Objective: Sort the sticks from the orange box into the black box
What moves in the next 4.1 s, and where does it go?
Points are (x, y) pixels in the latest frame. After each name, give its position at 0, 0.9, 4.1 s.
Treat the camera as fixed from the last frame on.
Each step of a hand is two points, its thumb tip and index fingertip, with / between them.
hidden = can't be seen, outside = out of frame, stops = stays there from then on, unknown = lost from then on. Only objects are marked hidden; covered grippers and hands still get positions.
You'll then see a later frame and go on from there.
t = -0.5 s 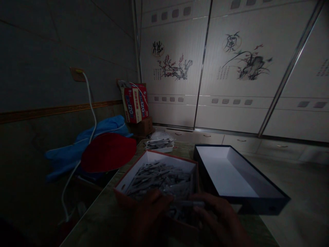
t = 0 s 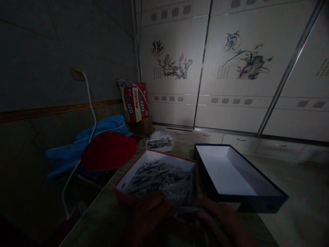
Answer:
translucent pen-like stick with dark tip: (186, 209) (193, 189) hidden
left hand: (172, 214)/(175, 212) (176, 200)/(180, 193) (153, 189)/(156, 185)
right hand: (200, 215)/(192, 220) (199, 201)/(194, 204) unknown

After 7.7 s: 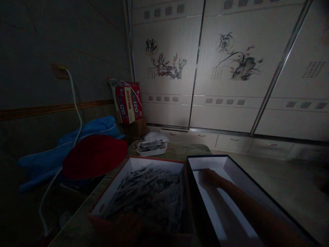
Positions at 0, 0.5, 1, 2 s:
right hand: (201, 177)/(200, 174) (196, 172)/(193, 174) (154, 199)/(146, 201) (184, 197)/(184, 186)

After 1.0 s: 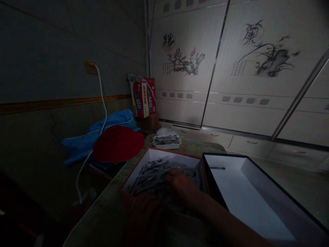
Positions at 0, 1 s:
left hand: (159, 210)/(163, 205) (175, 191)/(178, 185)
right hand: (173, 185)/(166, 186) (205, 186)/(203, 177)

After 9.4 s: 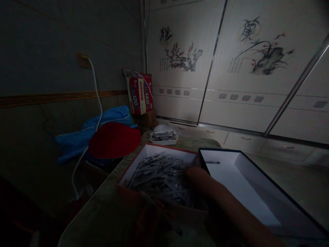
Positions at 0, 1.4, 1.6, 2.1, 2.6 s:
translucent pen-like stick with dark tip: hidden (183, 210) (182, 211) (190, 219) (191, 217)
right hand: (191, 176)/(186, 179) (205, 218)/(199, 212) (207, 221)/(200, 216) (202, 221)/(197, 219) (203, 220)/(198, 219)

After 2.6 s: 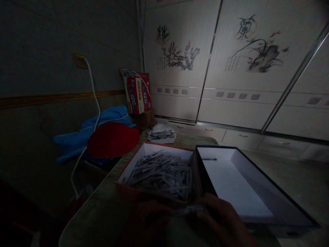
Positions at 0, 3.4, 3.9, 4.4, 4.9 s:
translucent pen-like stick with dark tip: (186, 210) (205, 159) (211, 160) stops
right hand: (198, 212)/(193, 212) (204, 159)/(205, 157) (185, 169)/(181, 169) (182, 164)/(180, 163) (176, 165)/(174, 168)

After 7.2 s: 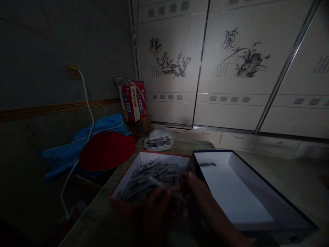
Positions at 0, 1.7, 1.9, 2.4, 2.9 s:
translucent white stick: (163, 187) hidden (144, 195) (144, 195) (150, 193)
right hand: (189, 173)/(179, 184) (183, 181)/(183, 183) (181, 183)/(182, 184) (181, 183)/(180, 185) (180, 199)/(177, 199)

